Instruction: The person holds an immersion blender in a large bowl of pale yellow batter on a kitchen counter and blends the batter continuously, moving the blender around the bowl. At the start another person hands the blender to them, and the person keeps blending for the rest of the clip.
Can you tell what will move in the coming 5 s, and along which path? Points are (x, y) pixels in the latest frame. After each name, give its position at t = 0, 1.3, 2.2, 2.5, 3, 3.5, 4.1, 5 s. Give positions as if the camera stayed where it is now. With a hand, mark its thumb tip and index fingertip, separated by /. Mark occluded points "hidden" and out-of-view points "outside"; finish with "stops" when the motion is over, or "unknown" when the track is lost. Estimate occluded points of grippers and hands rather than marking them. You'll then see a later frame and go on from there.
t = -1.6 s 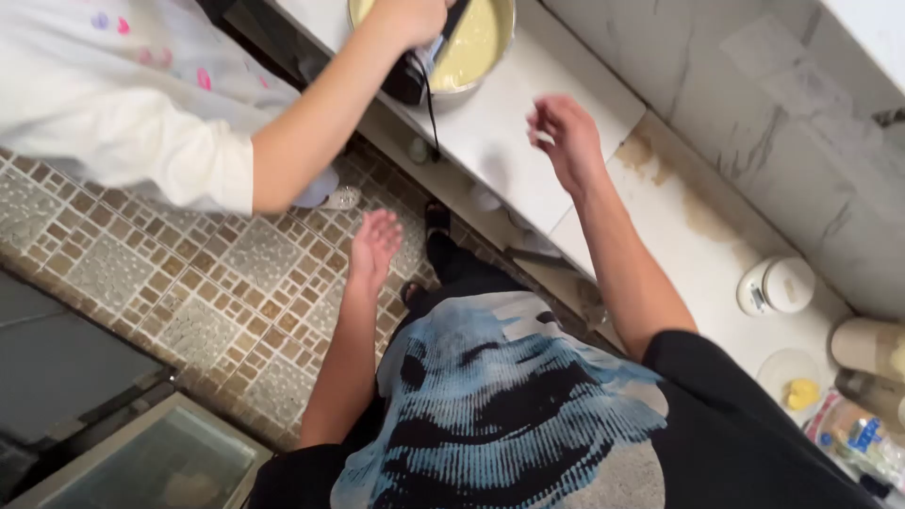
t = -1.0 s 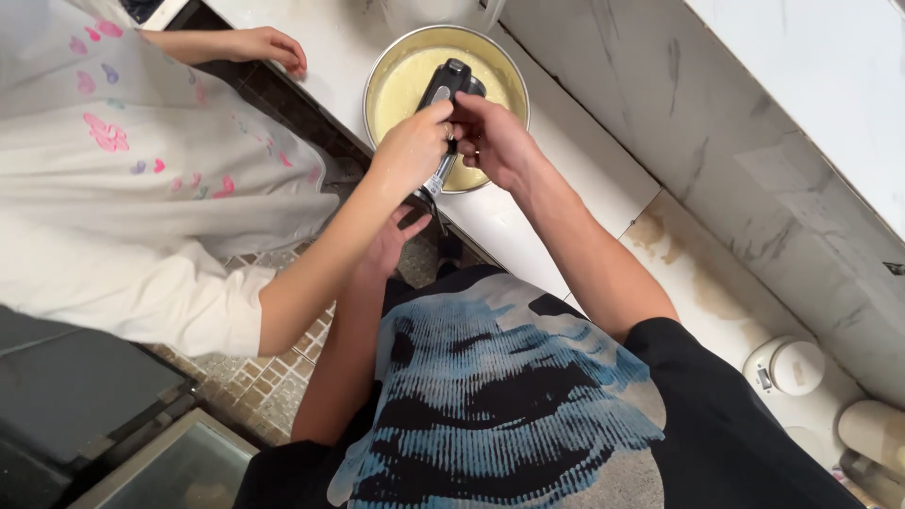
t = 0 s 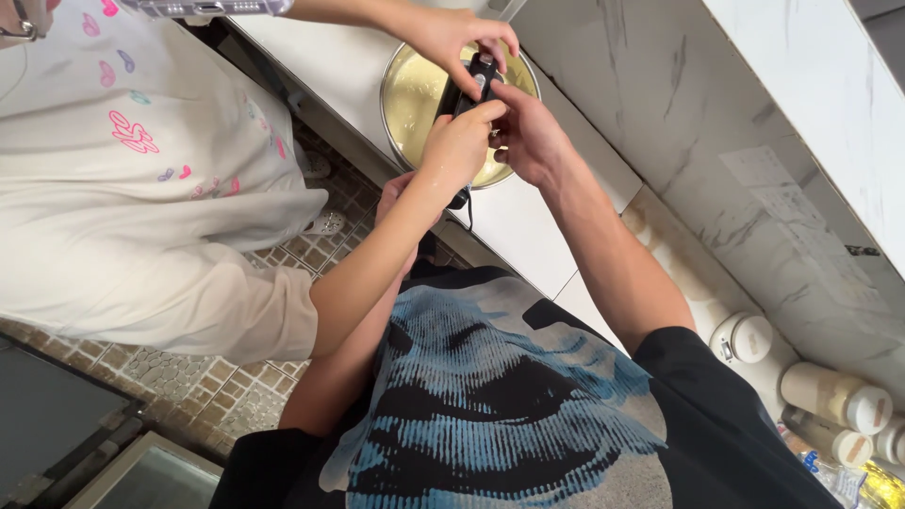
black and silver electric hand mixer: (464, 113) (501, 118) (540, 110) (509, 103) (492, 114) (526, 168) (575, 161) (538, 157)
left hand: (487, 126)/(505, 125) (496, 183)/(476, 163) (549, 186)/(514, 162) (527, 176)/(494, 157) (521, 193)/(489, 167) (558, 261)/(517, 215) (590, 247)/(552, 203) (571, 241)/(524, 200)
right hand: (497, 83)/(489, 109) (511, 91)/(516, 103) (547, 94)/(559, 103) (508, 88)/(518, 94) (490, 103)/(499, 105) (530, 164)/(544, 176) (579, 154)/(588, 158) (545, 151)/(554, 156)

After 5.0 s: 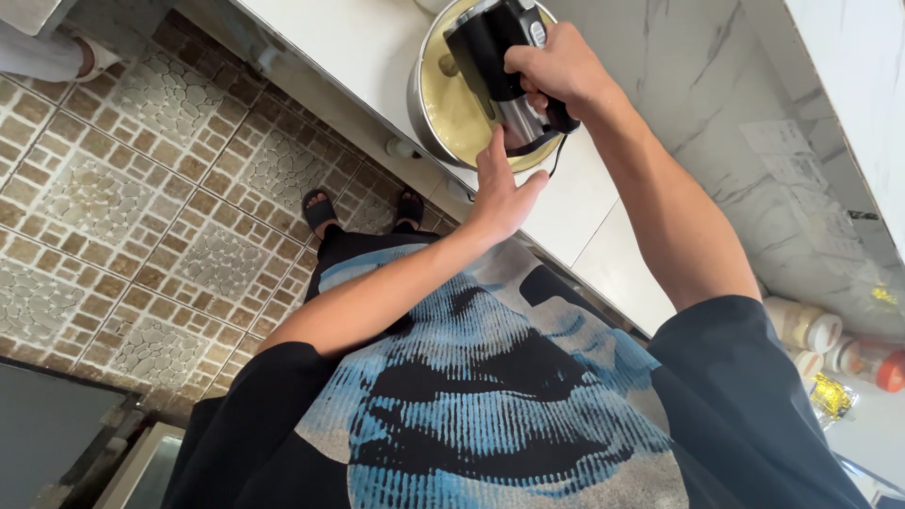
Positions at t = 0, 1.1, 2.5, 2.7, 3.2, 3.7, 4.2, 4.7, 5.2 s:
black and silver electric hand mixer: (505, 73) (515, 132) (486, 139) (487, 136) (498, 130) (459, 122) (436, 124) (487, 123) (464, 107)
left hand: (543, 175)/(492, 128) (546, 223)/(502, 173) (518, 241)/(478, 186) (519, 239)/(479, 182) (525, 226)/(485, 176) (507, 220)/(459, 171) (432, 236)/(437, 220) (204, 310)/(207, 314) (266, 304)/(267, 303)
right hand: (511, 64)/(522, 70) (518, 116)/(530, 120) (489, 130)/(497, 131) (490, 126)/(500, 129) (503, 119)/(514, 123) (462, 111)/(471, 112) (441, 109)/(461, 118) (494, 107)/(504, 110) (472, 87)/(484, 92)

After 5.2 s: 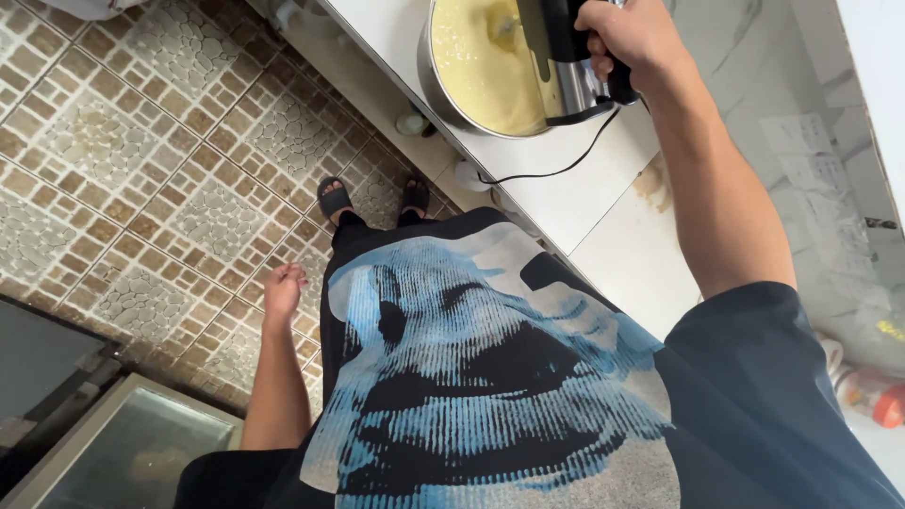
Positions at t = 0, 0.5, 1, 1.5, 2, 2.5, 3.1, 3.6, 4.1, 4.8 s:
black and silver electric hand mixer: (568, 45) (544, 54) (542, 72) (564, 87) (565, 65) (529, 30) (492, 15) (490, 43) (520, 64) (549, 36)
left hand: (296, 263)/(297, 263) (272, 281)/(272, 281) (286, 267)/(286, 265) (277, 263)/(273, 260) (268, 255)/(269, 253) (264, 245)/(266, 245) (261, 249)/(264, 249) (261, 250)/(260, 249) (262, 248)/(264, 248) (271, 225)/(272, 224)
right hand: (582, 21)/(596, 27) (557, 34)/(565, 29) (555, 61)/(572, 71) (574, 73)/(587, 77) (574, 44)/(584, 38) outside/(540, 14) outside/(510, 0) (493, 26)/(509, 31) (524, 51)/(530, 43) (553, 7)/(571, 18)

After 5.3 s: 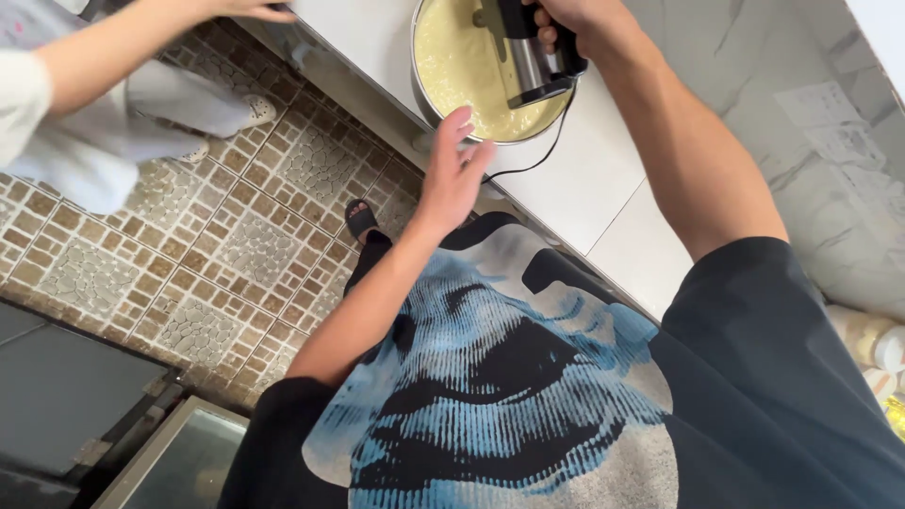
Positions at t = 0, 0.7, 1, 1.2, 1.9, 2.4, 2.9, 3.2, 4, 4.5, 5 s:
black and silver electric hand mixer: (526, 35) (493, 33) (482, 37) (486, 43) (497, 47) (512, 52) (516, 51) (509, 36) (483, 63) (454, 50) (477, 59)
left hand: (489, 145)/(470, 110) (536, 121)/(472, 64) (532, 111)/(460, 45) (520, 113)/(463, 44) (519, 122)/(470, 57) (529, 130)/(482, 63) (531, 134)/(486, 70) (537, 113)/(483, 55) outside outside/(502, 21) (518, 23)/(486, 44)
right hand: outside/(537, 4) outside outside/(498, 1) outside/(499, 2) outside/(512, 14) outside/(532, 24) (522, 4)/(533, 26) (518, 0)/(535, 10) outside outside/(499, 18) (580, 129)/(558, 125)

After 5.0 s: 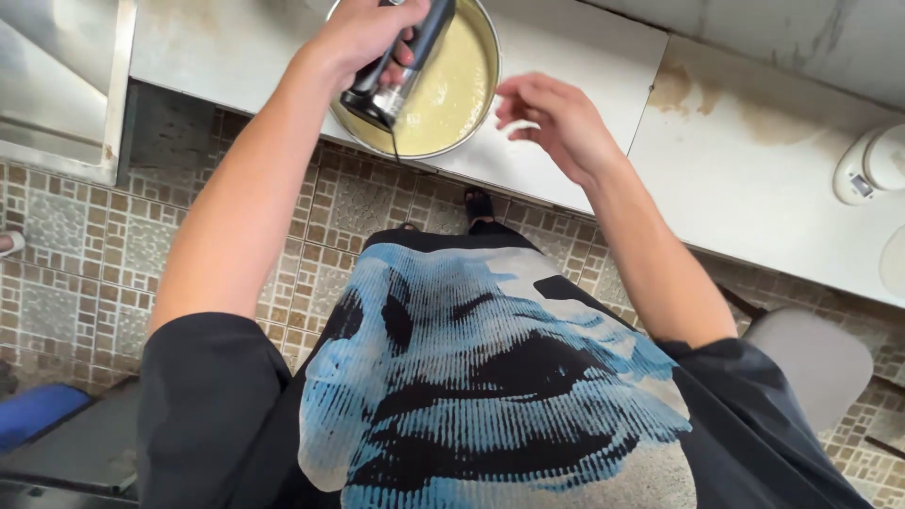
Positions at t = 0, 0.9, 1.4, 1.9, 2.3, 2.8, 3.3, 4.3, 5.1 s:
black and silver electric hand mixer: (399, 59) (357, 56) (362, 66) (396, 75) (409, 56) (368, 35) (348, 50) (418, 55) (351, 33)
left hand: (421, 4)/(404, 38) (371, 26)/(360, 35) (360, 59)/(348, 68) (396, 78)/(383, 87) (417, 46)/(406, 45) (378, 14)/(364, 21) (348, 49)/(335, 57) (431, 48)/(417, 50) (357, 14)/(346, 21)
right hand: (525, 88)/(502, 92) (577, 199)/(567, 201) (573, 202)/(564, 204) (568, 205)/(559, 207) (572, 208)/(562, 211) stops

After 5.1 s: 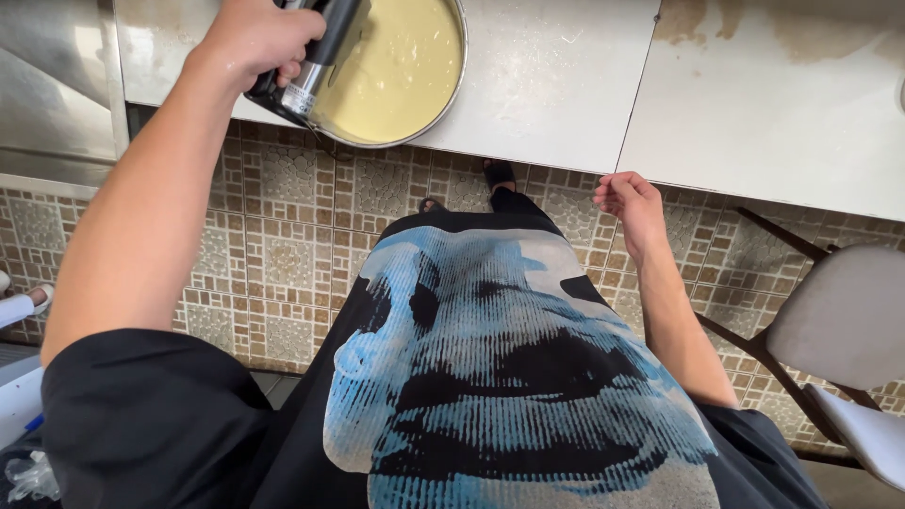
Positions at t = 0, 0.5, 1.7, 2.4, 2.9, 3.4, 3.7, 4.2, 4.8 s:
black and silver electric hand mixer: (314, 49) (327, 81) (385, 47) (362, 38) (331, 42) (308, 68) (315, 79) (364, 97) (378, 58)
left hand: (315, 30)/(306, 40) (328, 79)/(316, 89) (393, 22)/(382, 41) outside/(365, 27) (341, 8)/(337, 28) (304, 43)/(297, 51) (317, 63)/(307, 63) (367, 93)/(355, 103) (382, 30)/(376, 46)

